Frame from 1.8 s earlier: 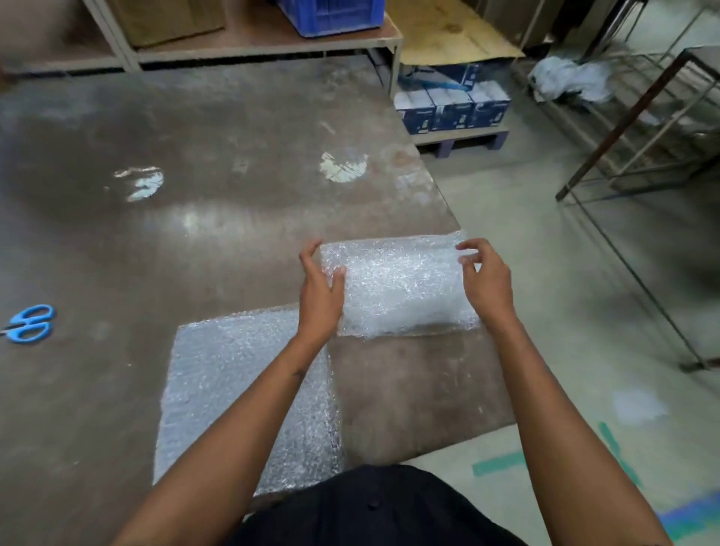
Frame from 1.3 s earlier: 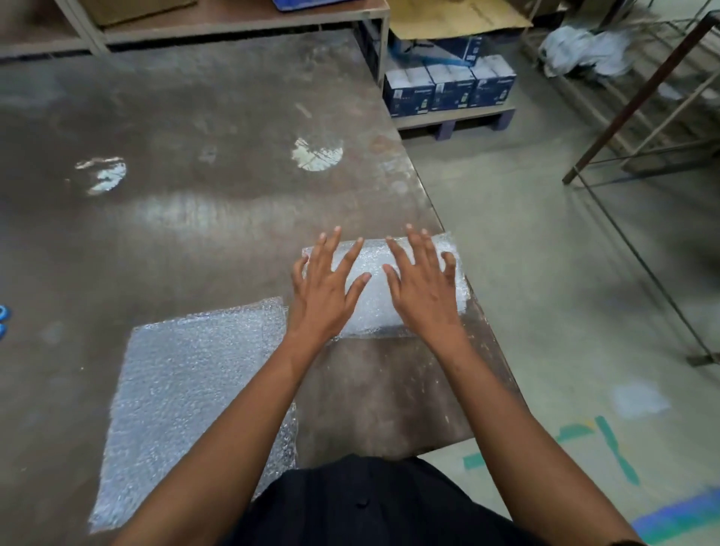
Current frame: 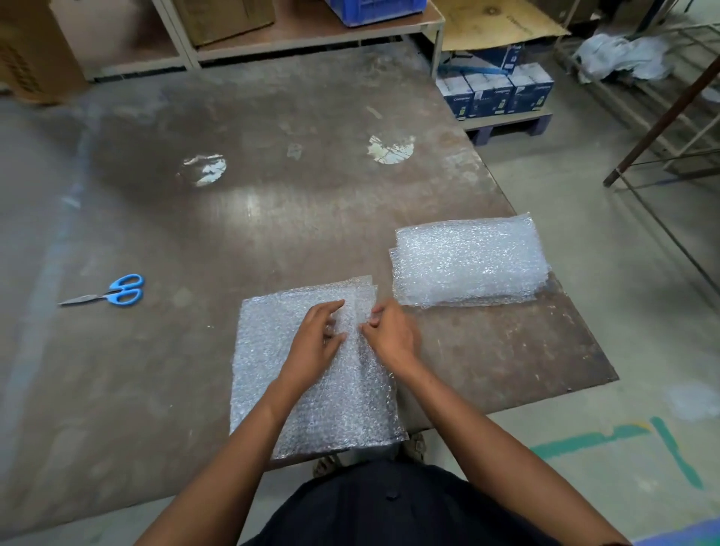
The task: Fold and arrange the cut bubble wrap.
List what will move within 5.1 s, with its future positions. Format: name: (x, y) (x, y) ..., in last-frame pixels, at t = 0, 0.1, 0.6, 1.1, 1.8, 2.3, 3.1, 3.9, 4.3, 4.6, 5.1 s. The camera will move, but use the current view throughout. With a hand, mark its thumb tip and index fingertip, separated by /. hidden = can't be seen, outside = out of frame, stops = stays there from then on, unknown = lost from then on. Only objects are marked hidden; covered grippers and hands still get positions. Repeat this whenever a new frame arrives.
bubble wrap sheet: (315, 369) (314, 369) (308, 357) (295, 354) (292, 355) (294, 338) (296, 341) (315, 348) (295, 329) (291, 341) (297, 362)
left hand: (343, 337)/(342, 303) (343, 339)/(340, 301) (339, 325)/(338, 289) (359, 300)/(343, 299) (341, 300)/(345, 306) (299, 300)/(302, 288) (325, 301)/(292, 277) (299, 303)/(298, 285) (262, 293)/(255, 284) (243, 307)/(249, 299) (224, 356)/(235, 345)
right hand: (361, 326)/(374, 315) (359, 328)/(373, 312) (362, 327)/(368, 300) (349, 317)/(361, 297) (355, 309)/(369, 298) (375, 297)/(366, 291) (290, 301)/(320, 264) (345, 286)/(340, 304) (351, 272)/(341, 278) (347, 316)/(332, 309) (364, 371)/(332, 358)

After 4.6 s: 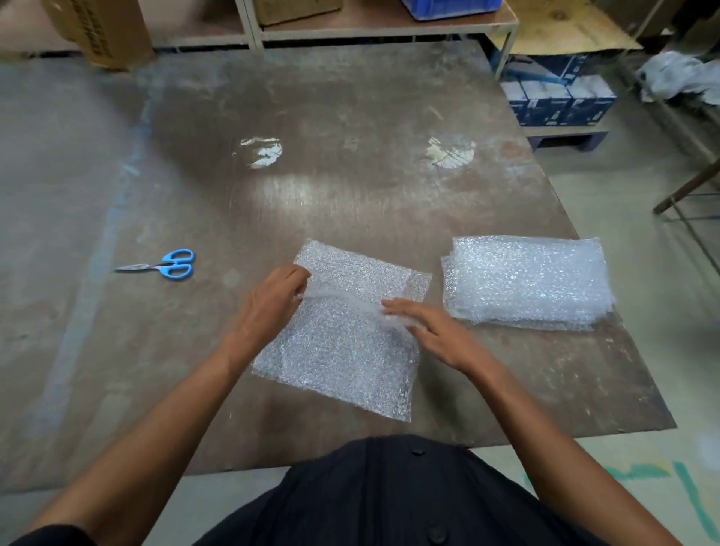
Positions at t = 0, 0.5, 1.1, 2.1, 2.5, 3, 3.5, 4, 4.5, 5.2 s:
bubble wrap sheet: (343, 341) (346, 360) (340, 365) (348, 372) (339, 375) (336, 397) (343, 338) (401, 300) (531, 274) (516, 281)
left hand: (294, 298)/(302, 291) (271, 345)/(285, 336) (261, 360)/(267, 370) (335, 361)/(336, 320) (328, 374)/(329, 327) (292, 345)/(308, 326) (264, 355)/(279, 348) (360, 281)/(355, 283) (494, 283)/(488, 241) (501, 274)/(475, 238)
right hand: (401, 324)/(385, 314) (410, 380)/(378, 363) (403, 416)/(366, 393) (380, 356)/(395, 329) (380, 373)/(383, 366) (384, 406)/(388, 388) (398, 324)/(403, 307) (471, 309)/(471, 291) (597, 236)/(604, 234) (554, 261)/(561, 241)

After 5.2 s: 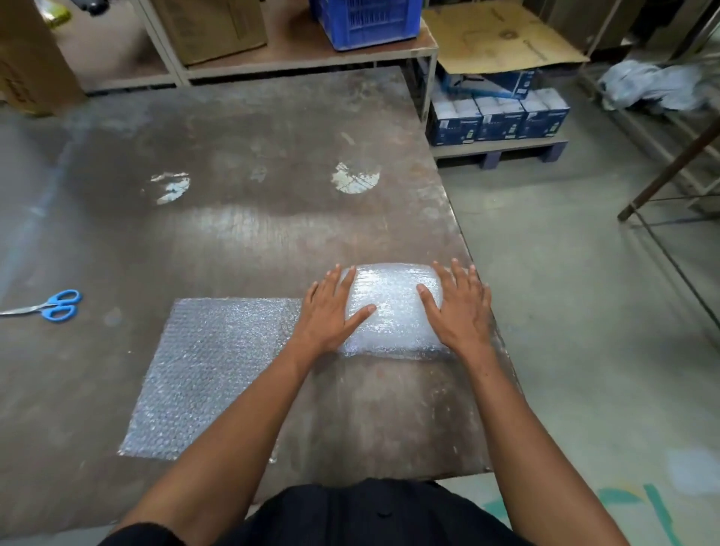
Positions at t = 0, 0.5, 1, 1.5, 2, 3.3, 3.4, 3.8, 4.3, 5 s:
bubble wrap sheet: (214, 374) (214, 374) (212, 378) (181, 387) (175, 394) (186, 405) (182, 405) (180, 403) (213, 371) outside
bubble wrap sheet: hidden hidden hidden hidden hidden hidden hidden hidden (223, 321) (167, 348)
left hand: (369, 303)/(349, 266) (245, 323)/(243, 294) (207, 327)/(204, 295) (202, 332)/(196, 283) (230, 315)/(248, 310) (250, 320)/(246, 321) (249, 327)/(249, 325) (243, 318)/(240, 318) (218, 285)/(211, 285) (122, 314)/(132, 303)
right hand: (424, 287)/(441, 264) (310, 341)/(303, 328) (308, 307)/(303, 300) (258, 320)/(254, 315) (246, 331)/(246, 330) (252, 357)/(249, 344) (252, 353)/(249, 341) (245, 343)/(246, 334) (215, 379)/(215, 374) (221, 285)/(215, 280)

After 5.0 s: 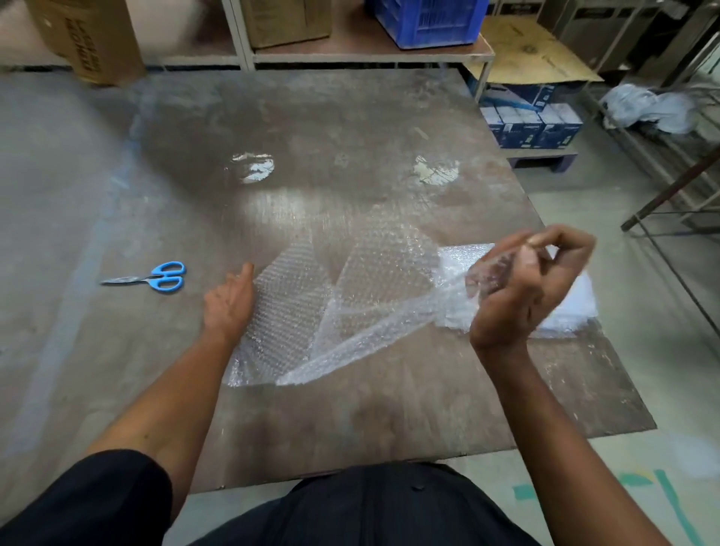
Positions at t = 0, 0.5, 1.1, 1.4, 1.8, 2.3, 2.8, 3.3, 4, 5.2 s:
bubble wrap sheet: (382, 298) (363, 312) (383, 316) (409, 336) (418, 325) (408, 309) (365, 332) (361, 341) (364, 344) (405, 304)
bubble wrap sheet: (283, 321) (288, 361) (286, 369) stops
left hand: (240, 286)/(245, 276) (340, 343)/(330, 336) (350, 373)/(367, 337) (329, 317)/(372, 334) (378, 345)/(379, 347) (360, 298)/(366, 296) (320, 334)/(306, 312) (313, 356)/(311, 331) (292, 333)/(298, 330) (347, 270)/(348, 280)
right hand: (502, 241)/(511, 235) (429, 216)/(431, 218) (435, 218)/(427, 227) (459, 240)/(461, 243) (489, 231)/(491, 233) (464, 242)/(466, 237) (409, 329)/(420, 301) (415, 322)/(413, 310) (443, 325)/(437, 331) (476, 276)/(479, 277)

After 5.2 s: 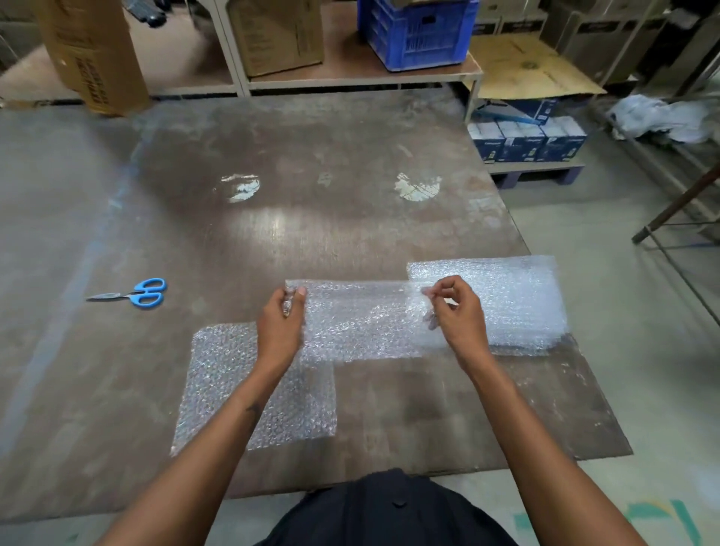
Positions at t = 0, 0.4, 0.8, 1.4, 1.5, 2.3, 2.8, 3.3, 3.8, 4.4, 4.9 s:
bubble wrap sheet: (366, 320) (477, 297) (484, 299) stops
bubble wrap sheet: (257, 385) (257, 385) (257, 385) (257, 385) (257, 385) (265, 380) (270, 361) (279, 357) (274, 361) (289, 352) (420, 297)
left hand: (305, 286)/(308, 296) (414, 260)/(405, 266) (441, 262)/(426, 242) (450, 289)/(419, 259) (424, 290)/(394, 264) (216, 339)/(207, 324) (216, 318)/(210, 315) (204, 382)/(212, 379) (254, 360)/(259, 329) (260, 340)/(246, 326) (364, 284)/(359, 277)
right hand: (436, 292)/(438, 293) (543, 260)/(531, 256) (538, 264)/(539, 252) (511, 282)/(522, 258) (495, 285)/(508, 256) (318, 322)/(332, 317) (333, 303)/(336, 300) (339, 383)/(335, 383) (272, 375)/(279, 339) (343, 337)/(350, 331) (482, 269)/(484, 269)

